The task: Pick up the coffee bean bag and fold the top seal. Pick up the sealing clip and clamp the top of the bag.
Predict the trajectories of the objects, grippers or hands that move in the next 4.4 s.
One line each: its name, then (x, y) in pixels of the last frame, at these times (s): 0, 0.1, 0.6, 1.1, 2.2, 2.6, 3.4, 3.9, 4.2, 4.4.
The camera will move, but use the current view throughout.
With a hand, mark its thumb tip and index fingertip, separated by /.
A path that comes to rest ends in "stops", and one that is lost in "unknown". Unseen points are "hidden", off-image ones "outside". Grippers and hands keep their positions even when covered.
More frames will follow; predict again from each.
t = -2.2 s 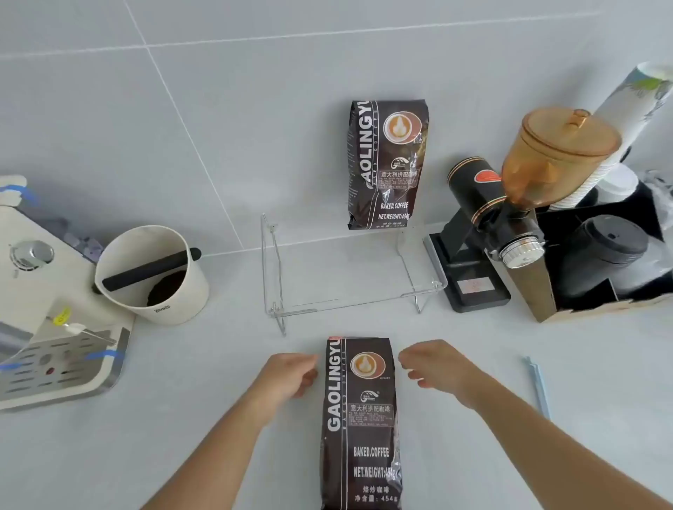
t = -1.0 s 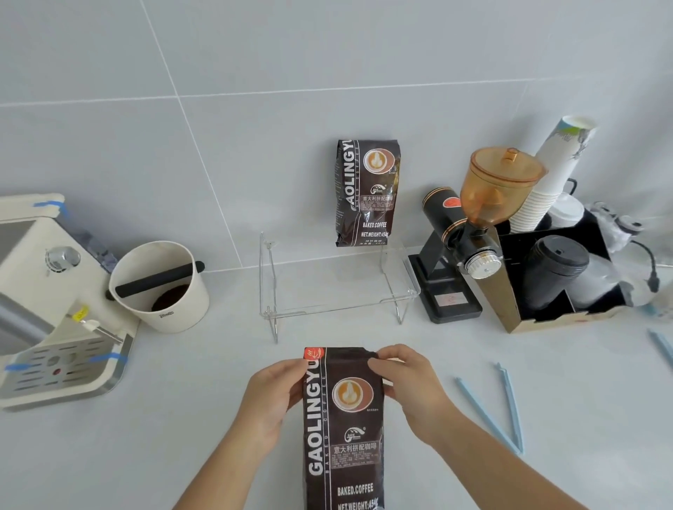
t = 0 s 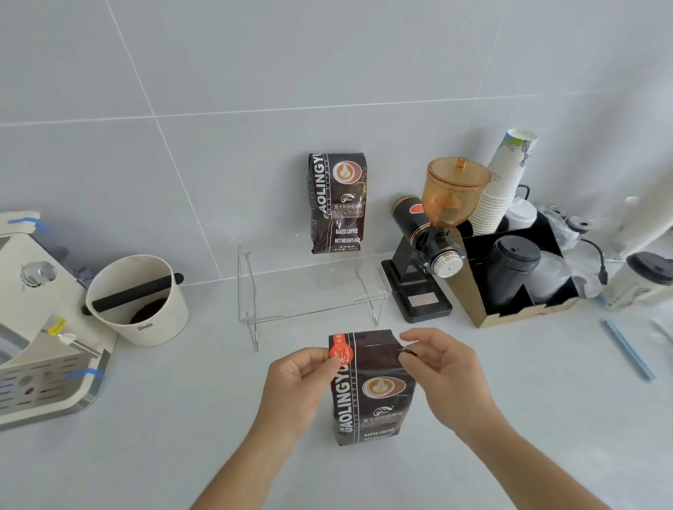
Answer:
brown coffee bean bag: (370, 391) (371, 393) (370, 399) (373, 400) (368, 405) (370, 407) (373, 406) (375, 404) stops
light blue sealing clip: (471, 375) (471, 375) (471, 375) (471, 375) (471, 375) (471, 375) (471, 375) (482, 390) (483, 379) (486, 358)
left hand: (337, 362)/(345, 360) (341, 363)/(346, 363) (339, 361)/(332, 357) (347, 357)/(352, 345) (345, 372)/(353, 365) (343, 372)/(347, 373) (339, 382)/(347, 382) (339, 381)/(345, 378) (341, 379)/(349, 372) (340, 374)/(347, 364)
right hand: (402, 358)/(397, 342) (402, 360)/(393, 340) (386, 359)/(386, 363) (387, 350)/(390, 347) (386, 384)/(375, 363) (396, 374)/(386, 373) (488, 412)/(479, 412) (498, 431)/(495, 439) (507, 417)/(503, 425) (514, 395)/(508, 399)

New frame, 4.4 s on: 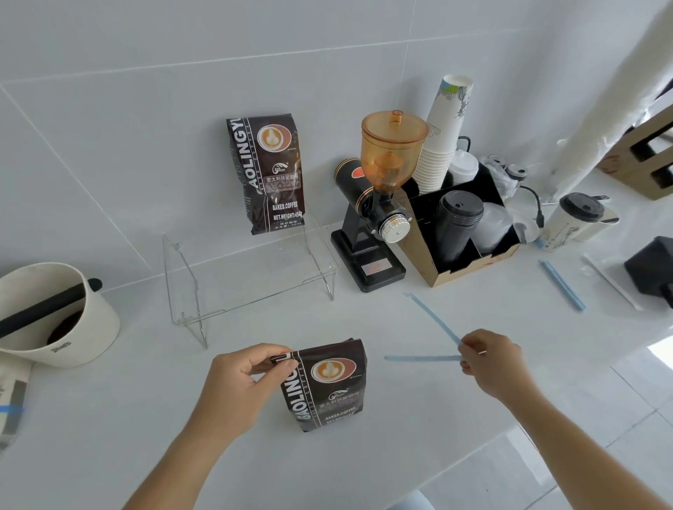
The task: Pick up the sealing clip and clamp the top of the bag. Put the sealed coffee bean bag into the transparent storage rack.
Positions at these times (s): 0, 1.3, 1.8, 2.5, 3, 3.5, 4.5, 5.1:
brown coffee bean bag: (326, 387) (322, 391) (321, 393) (317, 393) (315, 389) (314, 390) (319, 383) (317, 373)
light blue sealing clip: (437, 321) (287, 378) (280, 384) (262, 380) (260, 370) (259, 365) (279, 354) (277, 342)
left hand: (290, 365)/(295, 354) (286, 360)/(299, 353) (279, 362)/(297, 356) (268, 386)/(257, 328) (270, 376)/(257, 368) (271, 367)/(241, 377) (287, 387)/(283, 358) (294, 398)/(290, 371)
right hand: (467, 349)/(462, 355) (358, 341)/(346, 343) (358, 367)/(345, 349) (354, 366)/(345, 353) (354, 360)/(344, 348) (352, 353)/(343, 349) (355, 378)/(339, 358) (349, 370)/(333, 361)

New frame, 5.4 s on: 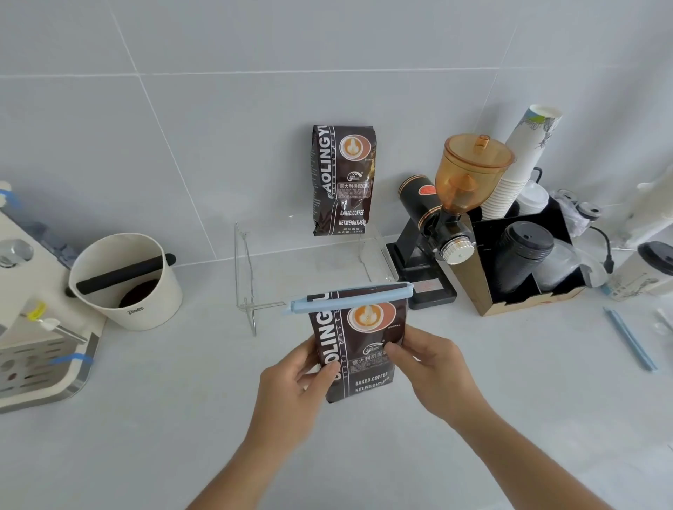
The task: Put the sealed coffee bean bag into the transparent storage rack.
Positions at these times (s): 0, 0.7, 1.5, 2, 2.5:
brown coffee bean bag: (357, 345) (300, 207) (271, 184) (268, 178) (268, 177)
light blue sealing clip: (351, 300) (286, 150) (260, 145) (255, 134) (255, 133)
left hand: (329, 367)/(329, 340) (272, 235)/(274, 205) (253, 199)/(258, 186) (256, 197)/(255, 176) (256, 196)/(256, 179)
right hand: (392, 346)/(378, 340) (337, 204)/(324, 206) (300, 188)/(284, 185) (291, 187)/(282, 169) (289, 189)/(277, 173)

